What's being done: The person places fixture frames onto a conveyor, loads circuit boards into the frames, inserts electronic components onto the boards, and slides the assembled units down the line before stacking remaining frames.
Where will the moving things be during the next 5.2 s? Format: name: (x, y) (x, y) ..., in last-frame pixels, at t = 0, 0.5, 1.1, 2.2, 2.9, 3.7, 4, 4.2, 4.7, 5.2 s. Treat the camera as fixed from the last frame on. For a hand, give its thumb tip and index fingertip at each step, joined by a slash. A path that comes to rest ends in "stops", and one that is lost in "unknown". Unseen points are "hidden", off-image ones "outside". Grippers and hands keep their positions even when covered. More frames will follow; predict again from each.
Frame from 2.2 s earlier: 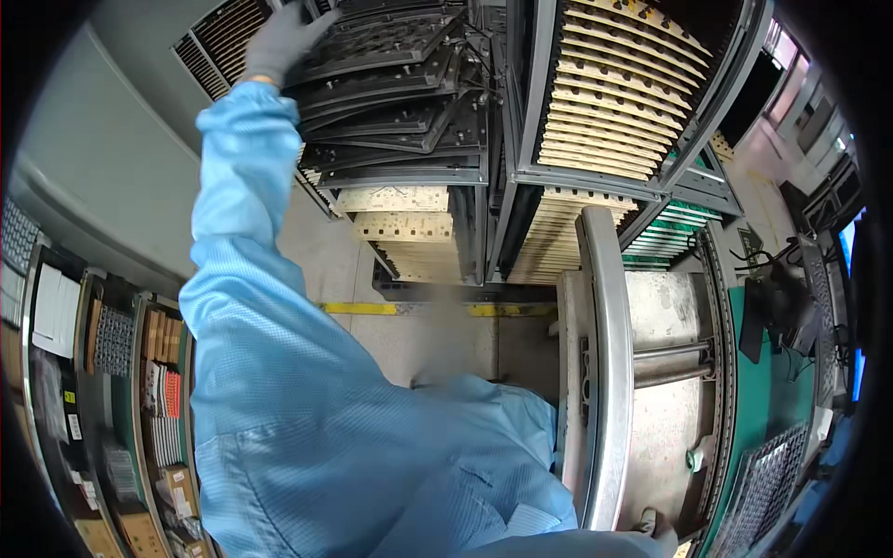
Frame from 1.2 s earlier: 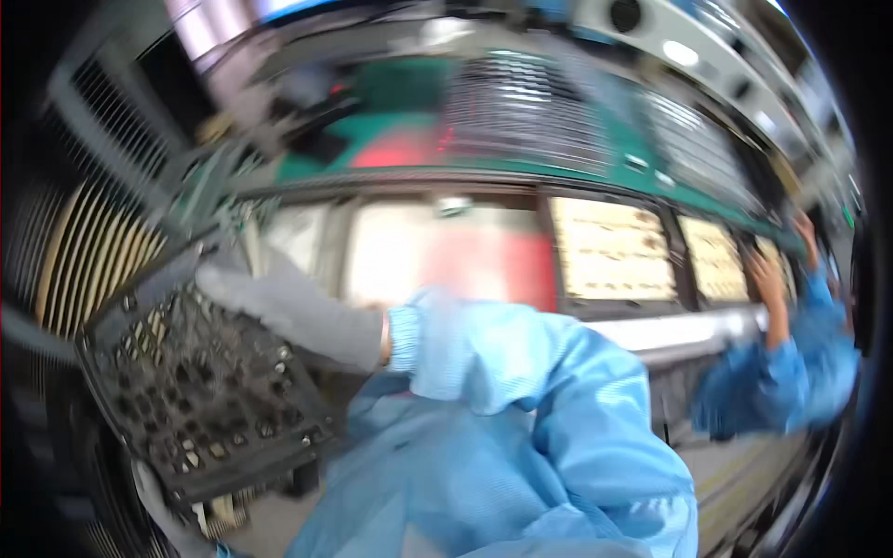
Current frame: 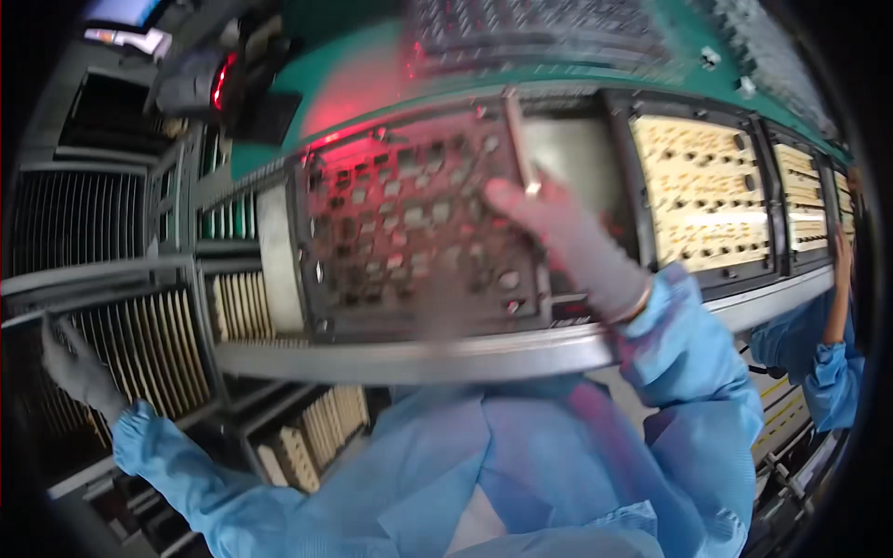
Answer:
black fixture frame: (419, 223) (412, 227) (394, 231) (394, 231) (394, 231) (429, 227) (431, 222) (433, 221) stops
cream circuit board: hidden (73, 373) (142, 311) (407, 177) (408, 229) (434, 219) (446, 209) (445, 211) stops
left hand: (60, 318)/(47, 310) (73, 379)/(61, 377) (146, 402)/(126, 398) (337, 271)/(337, 242) (395, 300)/(377, 231) (358, 297)/(365, 288) (357, 297)/(373, 283) (362, 292)/(376, 282) (383, 146)/(364, 143) (386, 133)/(375, 131)
right hand: (494, 187)/(478, 159) (491, 167)/(480, 165) (421, 313)/(386, 252) (483, 238)/(451, 260) (511, 329)/(470, 330) (519, 100)/(556, 115) (598, 292)/(620, 260) (587, 238)/(599, 217) outside outside

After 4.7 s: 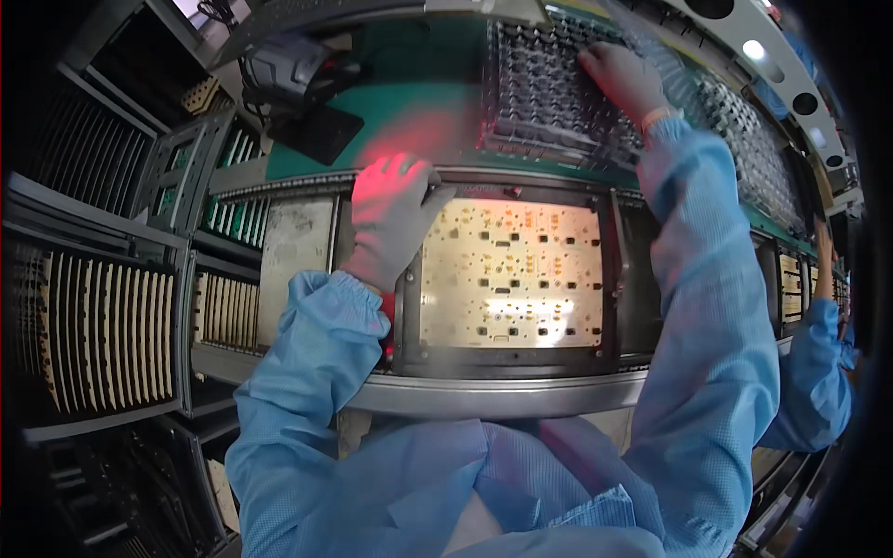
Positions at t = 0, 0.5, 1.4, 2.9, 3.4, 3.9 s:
left hand: (447, 193)/(432, 184) (455, 181)/(447, 176) (445, 182)/(453, 168) (444, 202)/(445, 180) (437, 199)/(441, 180) (432, 198)/(435, 177)
right hand: (583, 54)/(592, 47) (566, 36)/(579, 38) (609, 224)/(597, 194) (585, 55)/(591, 39) (583, 52)/(588, 51) (637, 269)/(630, 242)

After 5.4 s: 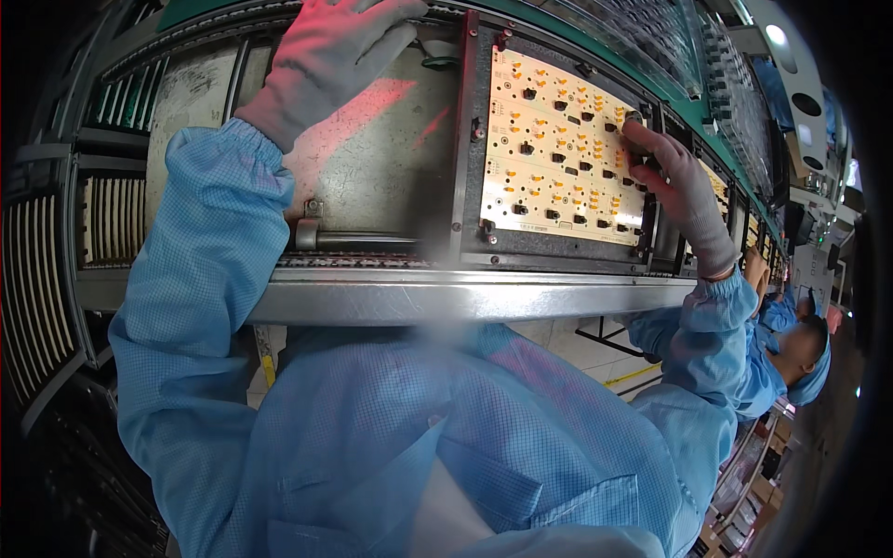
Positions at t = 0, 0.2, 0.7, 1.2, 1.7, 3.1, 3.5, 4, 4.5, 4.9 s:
black fixture frame: hidden hidden hidden (87, 486) hidden (346, 155) (339, 134) (400, 120) (555, 159) (555, 159)
small round black component: (638, 158) (637, 157) hidden hidden hidden (732, 216) stops
left hand: (414, 24)/(431, 4) (408, 44)/(430, 15) unknown
right hand: (638, 169)/(631, 126) (634, 169)/(621, 124) (531, 223)/(502, 140) (546, 169)/(552, 156) (208, 487)/(132, 426) (489, 92)/(528, 49) (509, 59)/(472, 57) (578, 79)/(593, 46) (412, 358)/(354, 261) (438, 175)/(390, 115)

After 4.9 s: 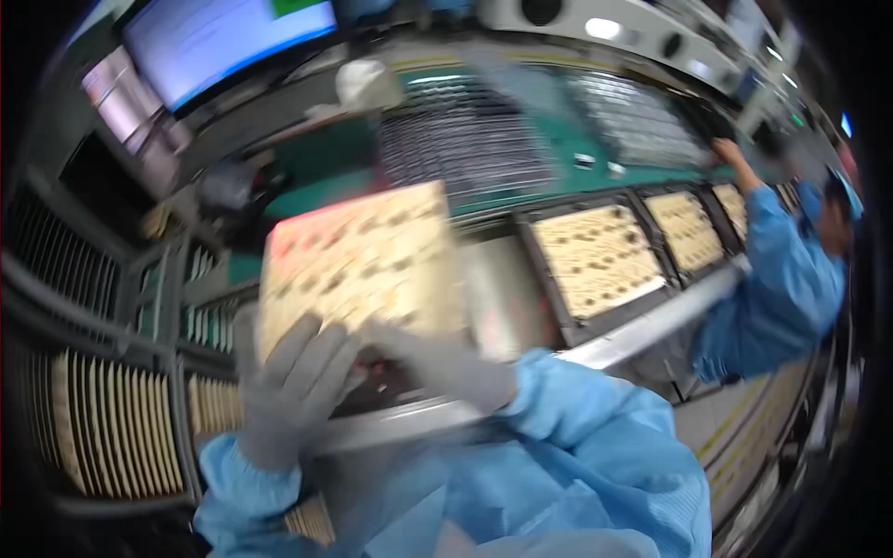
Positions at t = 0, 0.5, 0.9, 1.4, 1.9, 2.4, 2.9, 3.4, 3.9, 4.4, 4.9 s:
black fixture frame: (370, 356) (370, 356) (370, 356) (370, 356) (415, 314) (432, 311) (440, 305) (437, 297) (450, 305) (446, 303) (463, 299)
cream circuit board: (360, 272) (360, 223) (421, 303) (426, 306) (427, 312) (429, 307) (440, 304) (442, 299) (454, 304) (448, 301) (463, 297)
left hand: (350, 367)/(347, 343) (337, 364)/(321, 330) (310, 341)/(296, 311) (413, 384)/(404, 328) (368, 398)/(366, 384) (358, 298)/(346, 264) (370, 283)/(358, 274) (376, 281)/(369, 272) (383, 283)/(377, 271) (384, 285)/(373, 262) (393, 292)/(381, 258)
right hand: (373, 352)/(351, 332) (419, 251)/(388, 248) (481, 328)/(448, 328) (507, 338)/(466, 352) (507, 240)/(499, 217) (489, 273)/(527, 269) (508, 298)/(530, 287) (473, 115)/(492, 105) (467, 116)/(476, 111) (528, 255)/(520, 243) (523, 244)/(511, 233)

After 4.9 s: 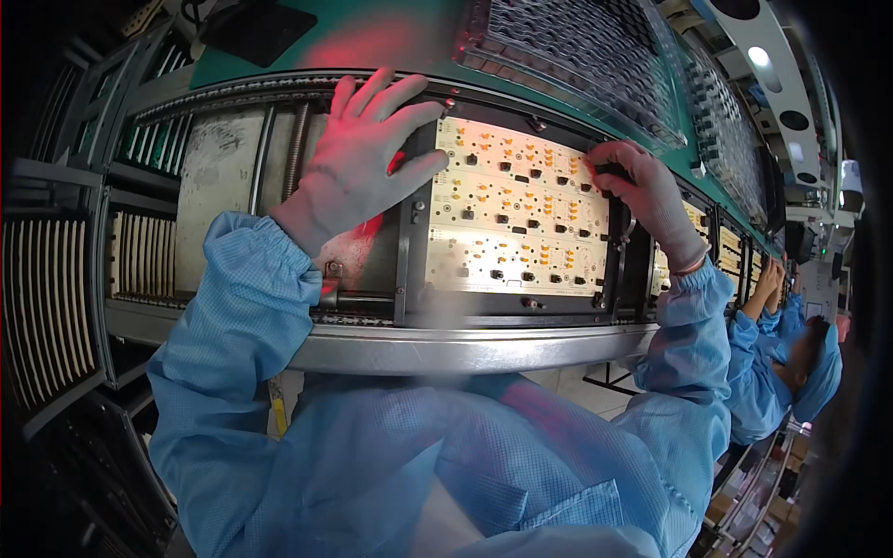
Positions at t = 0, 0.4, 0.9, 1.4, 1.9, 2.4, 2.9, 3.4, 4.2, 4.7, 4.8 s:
small round black component: (597, 169) (592, 168) (595, 165) (622, 179) stops
left hand: (428, 156)/(432, 107) (436, 164)/(439, 110) (437, 169)/(443, 111) (432, 182)/(439, 116) (419, 189)/(438, 125) (416, 190)/(437, 126) (429, 181)/(441, 125) (421, 177)/(437, 124) (408, 172)/(426, 116) stops
right hand: (600, 181)/(593, 161) (603, 182)/(596, 161) (602, 179)/(601, 161) (640, 110)/(638, 101) (602, 17)/(621, 24) (613, 18)/(622, 23) (671, 136)/(666, 134) (644, 238)/(642, 222) (627, 232)/(626, 213) (630, 234)/(629, 213) (634, 234)/(633, 213)

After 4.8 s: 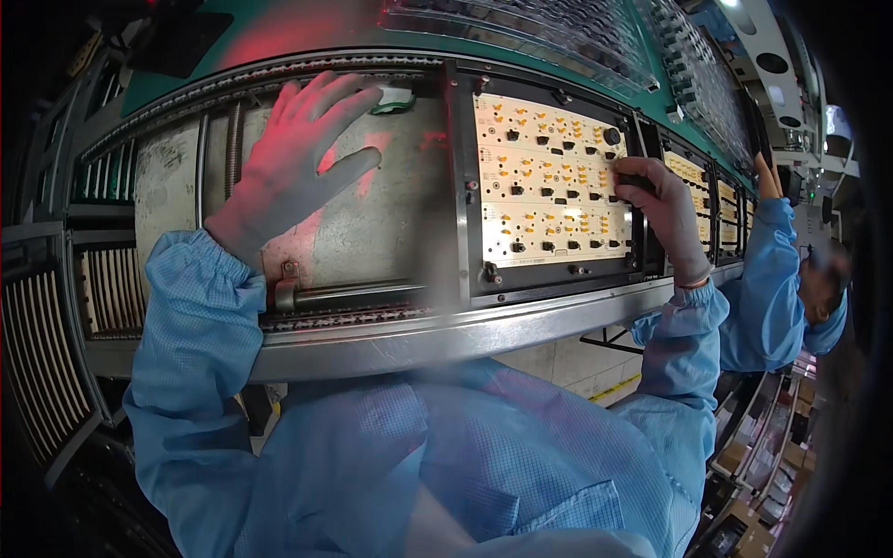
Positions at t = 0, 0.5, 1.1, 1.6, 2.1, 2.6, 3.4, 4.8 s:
black fixture frame: hidden hidden hidden hidden (117, 515) (116, 485) (186, 266) (330, 200)
small round black component: (624, 179) (624, 177) (625, 175) (643, 183) (662, 192) (683, 202) (683, 202) hidden
right hand: (622, 190)/(618, 167) (624, 187)/(621, 168) (628, 190)/(620, 164) (536, 229)/(513, 203) (209, 471)/(192, 452) (161, 505)/(135, 470) (315, 164)/(361, 36) (497, 192)/(493, 90)

